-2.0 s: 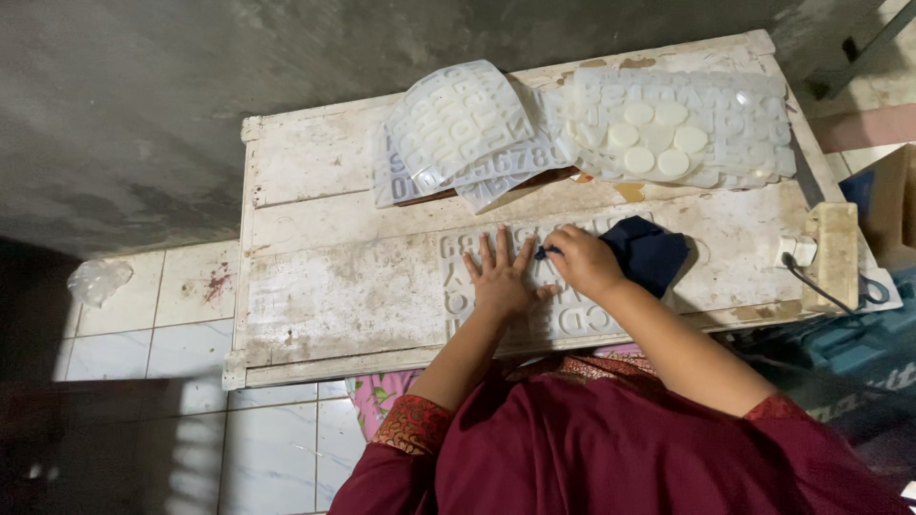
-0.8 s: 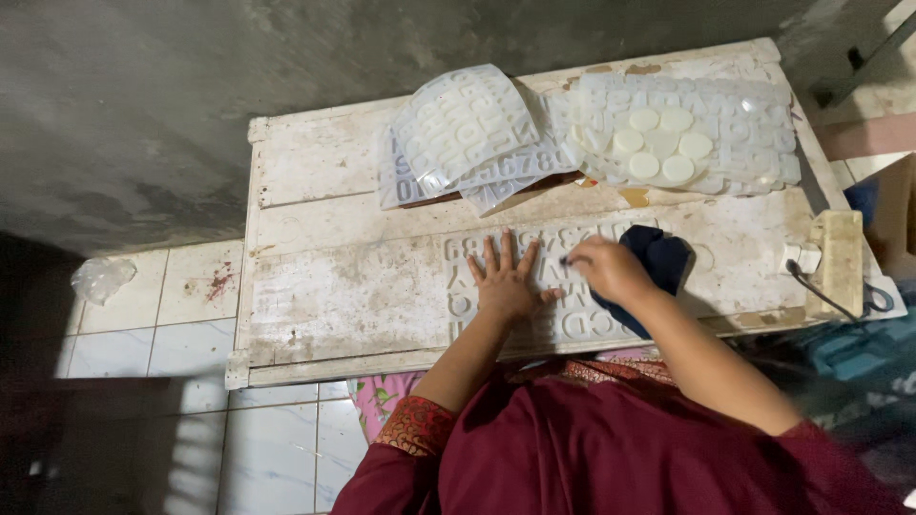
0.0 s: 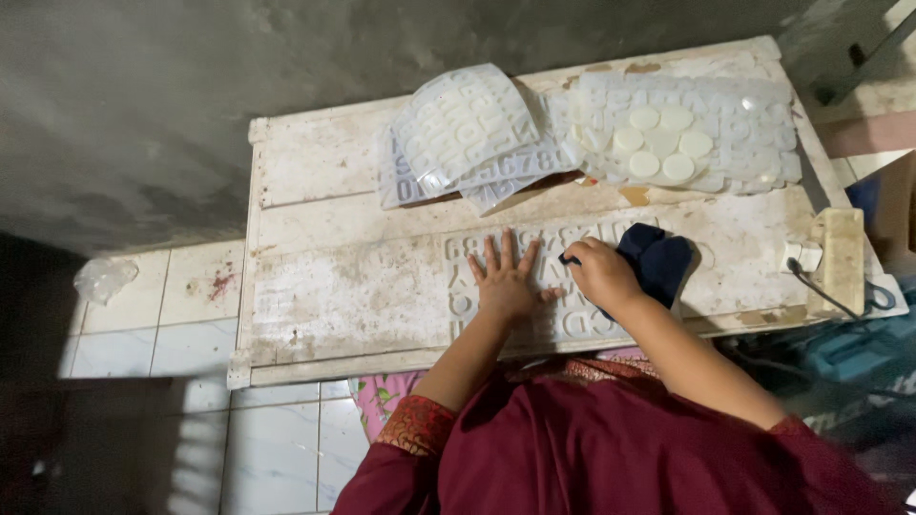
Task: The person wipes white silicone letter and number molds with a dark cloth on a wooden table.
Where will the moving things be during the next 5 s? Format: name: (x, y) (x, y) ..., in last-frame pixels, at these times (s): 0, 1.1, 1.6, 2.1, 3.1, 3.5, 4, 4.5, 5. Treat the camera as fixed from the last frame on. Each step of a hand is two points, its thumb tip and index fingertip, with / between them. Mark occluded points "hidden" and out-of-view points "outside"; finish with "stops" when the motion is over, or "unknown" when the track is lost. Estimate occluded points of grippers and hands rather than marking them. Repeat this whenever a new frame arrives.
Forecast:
dark navy cloth: (657, 265) (642, 261) stops
right hand: (573, 265)/(569, 259) (552, 276)/(554, 267) (555, 255)/(551, 249) (542, 275)/(544, 281) (542, 275)/(547, 275) (548, 254)/(545, 250) (535, 291)/(546, 281) (546, 270)/(552, 268) (571, 268)/(569, 268)

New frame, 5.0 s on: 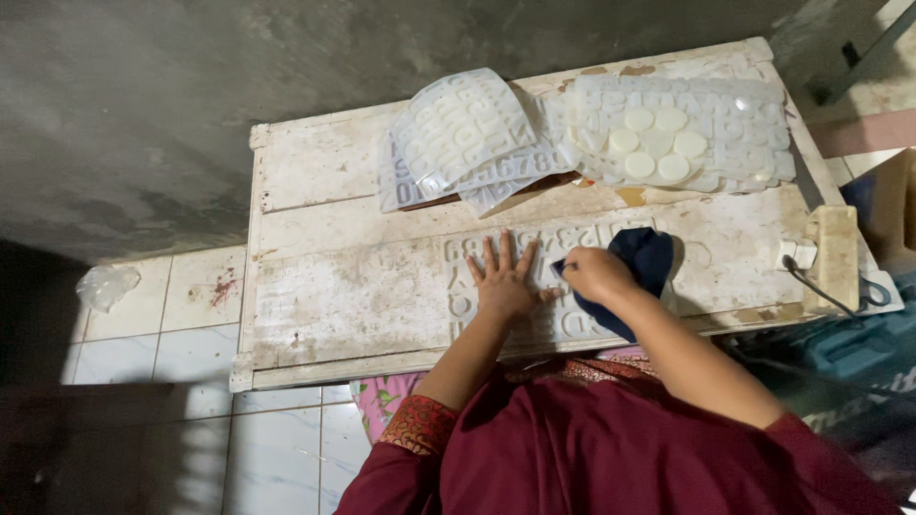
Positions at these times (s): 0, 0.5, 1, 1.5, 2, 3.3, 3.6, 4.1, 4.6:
dark navy cloth: (640, 266) (640, 264) (640, 265) (639, 266) (613, 279) (651, 249) (612, 252) stops
left hand: (556, 294)/(533, 241) (549, 295)/(531, 242) (553, 293)/(532, 242) (550, 294)/(531, 241) (559, 292)/(532, 242) (555, 295)/(530, 239) (528, 293)/(506, 237) (522, 269)/(521, 270) (527, 271)/(520, 249)
right hand: (569, 269)/(567, 269) (559, 273)/(557, 272) (562, 261)/(550, 254) (556, 276)/(555, 273) (600, 227)/(611, 221) (555, 221)/(573, 243) (537, 265)/(547, 273) (533, 279)/(541, 283) (531, 253)/(520, 249)

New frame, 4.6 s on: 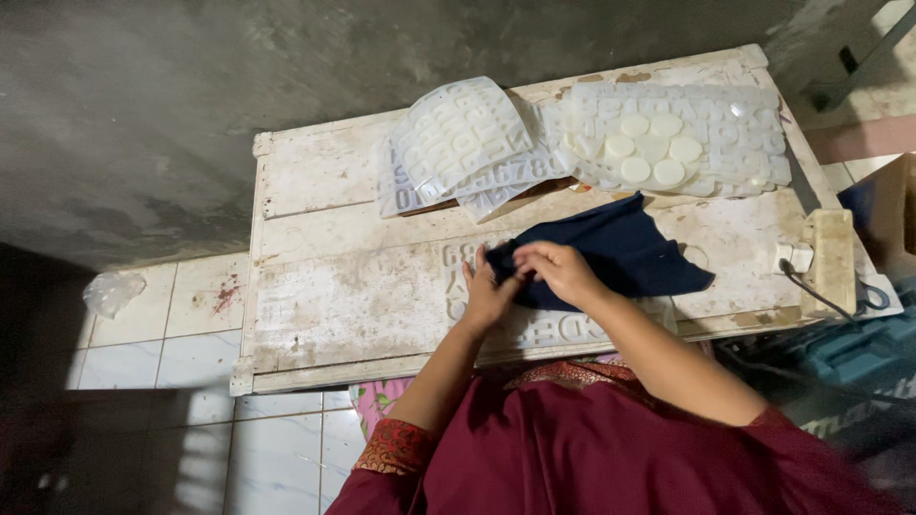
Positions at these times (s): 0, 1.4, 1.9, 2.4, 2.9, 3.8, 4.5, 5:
dark navy cloth: (608, 256) (619, 268) (610, 268) (607, 269) (609, 278) (598, 263) (594, 263) (592, 271)
left hand: (525, 276)/(518, 254) (528, 293)/(482, 248) (525, 293)/(481, 248) (524, 294)/(480, 247) (519, 293)/(479, 246) (525, 294)/(479, 246) (525, 297)/(479, 246) (516, 310)/(478, 247)
right hand: (528, 258)/(517, 254) (530, 268)/(534, 270) (520, 264)/(517, 265) (520, 267)/(520, 265) (529, 280)/(530, 277) (523, 291)/(519, 277) (523, 293)/(523, 286) (503, 269)/(503, 262)

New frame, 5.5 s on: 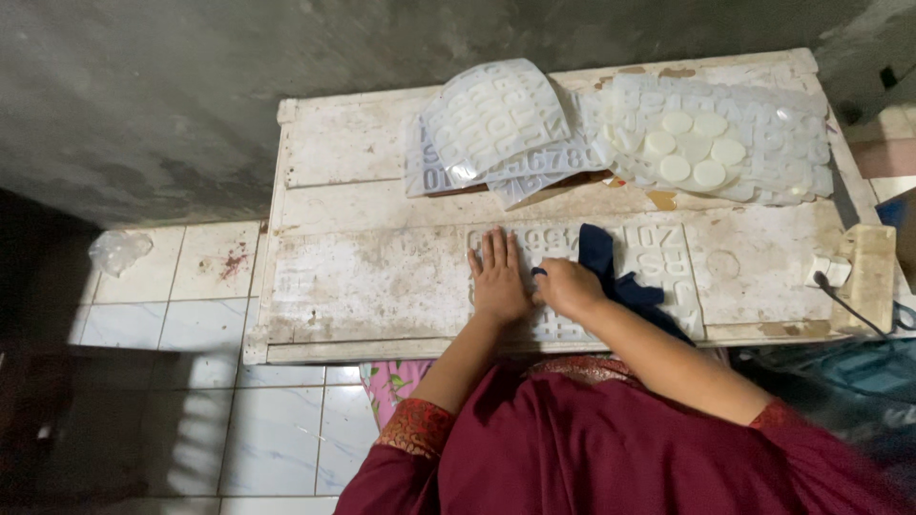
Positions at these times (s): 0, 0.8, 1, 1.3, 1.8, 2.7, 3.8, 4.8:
dark navy cloth: (617, 282) (608, 255) (610, 255) (617, 256) (612, 279) (614, 265) (608, 276) (613, 246)

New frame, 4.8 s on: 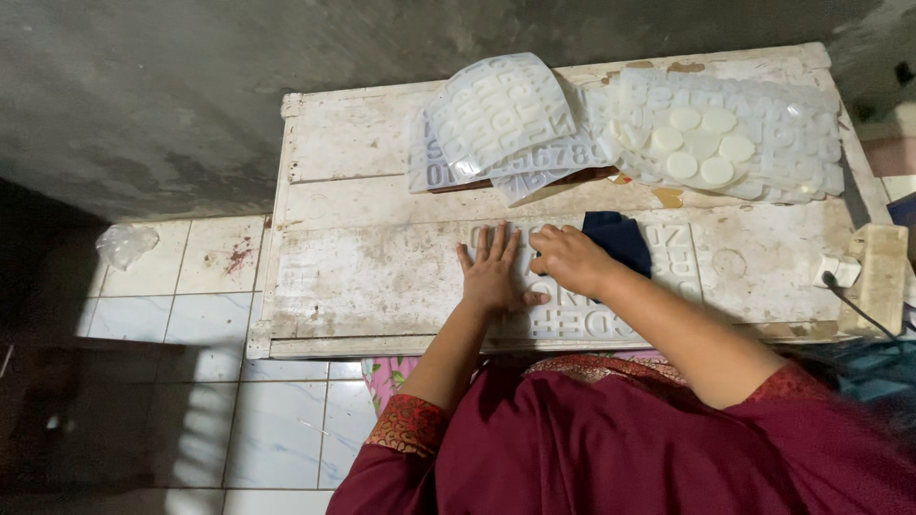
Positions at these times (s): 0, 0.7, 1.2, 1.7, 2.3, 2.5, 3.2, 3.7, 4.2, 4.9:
dark navy cloth: (617, 243) (618, 237) (622, 242) (625, 258) (624, 271) (624, 269) (627, 263) (621, 267) (625, 274) (627, 271)
right hand: (539, 263)/(547, 274) (546, 258)/(555, 267) (560, 257)/(555, 266) (557, 270)/(556, 270) (561, 278)/(558, 272) (562, 274)/(559, 270) (558, 269)/(551, 263) (538, 270)/(549, 272) (558, 269)/(553, 262) (560, 268)/(552, 267)

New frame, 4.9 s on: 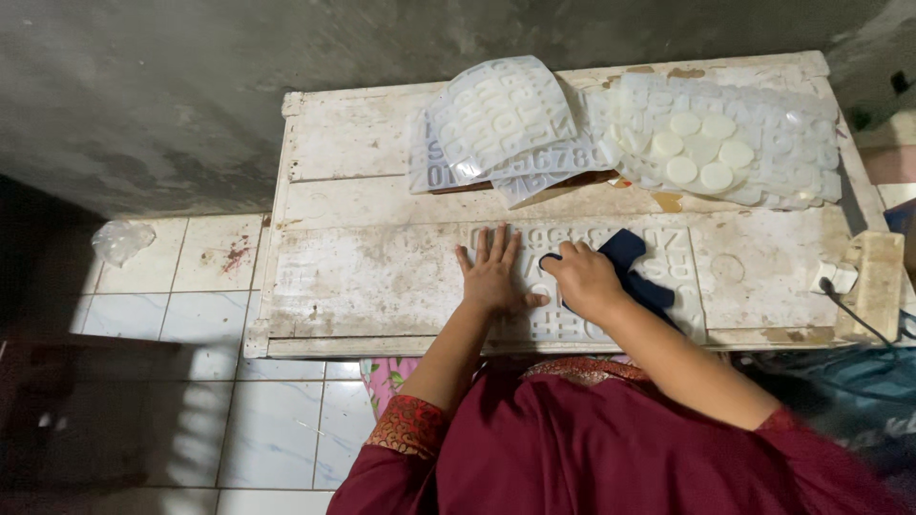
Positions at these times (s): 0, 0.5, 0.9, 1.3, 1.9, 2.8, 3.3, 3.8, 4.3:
dark navy cloth: (627, 273) (616, 276) (619, 281) (619, 279) (617, 265) (602, 288) (602, 287) (608, 282) (675, 283)
translucent white silicone letter and number mold: (584, 283) (584, 283) (584, 283) (584, 283) (584, 283) (584, 283) (589, 281) (597, 279) (620, 264)
left hand: (546, 303)/(516, 233) (544, 303)/(517, 232) (535, 299)/(517, 233) (535, 298)/(517, 231) (529, 300)/(518, 232) (510, 282)/(503, 258) (497, 254)/(465, 250) (520, 250)/(516, 260) (582, 233)/(578, 235)
right hand: (560, 270)/(551, 268) (551, 268)/(538, 267) (539, 277)/(540, 273) (546, 281)/(543, 276) (527, 272)/(530, 275) (580, 257)/(580, 244) (576, 258)/(577, 245) (600, 248)/(598, 236) (687, 226)/(681, 216)

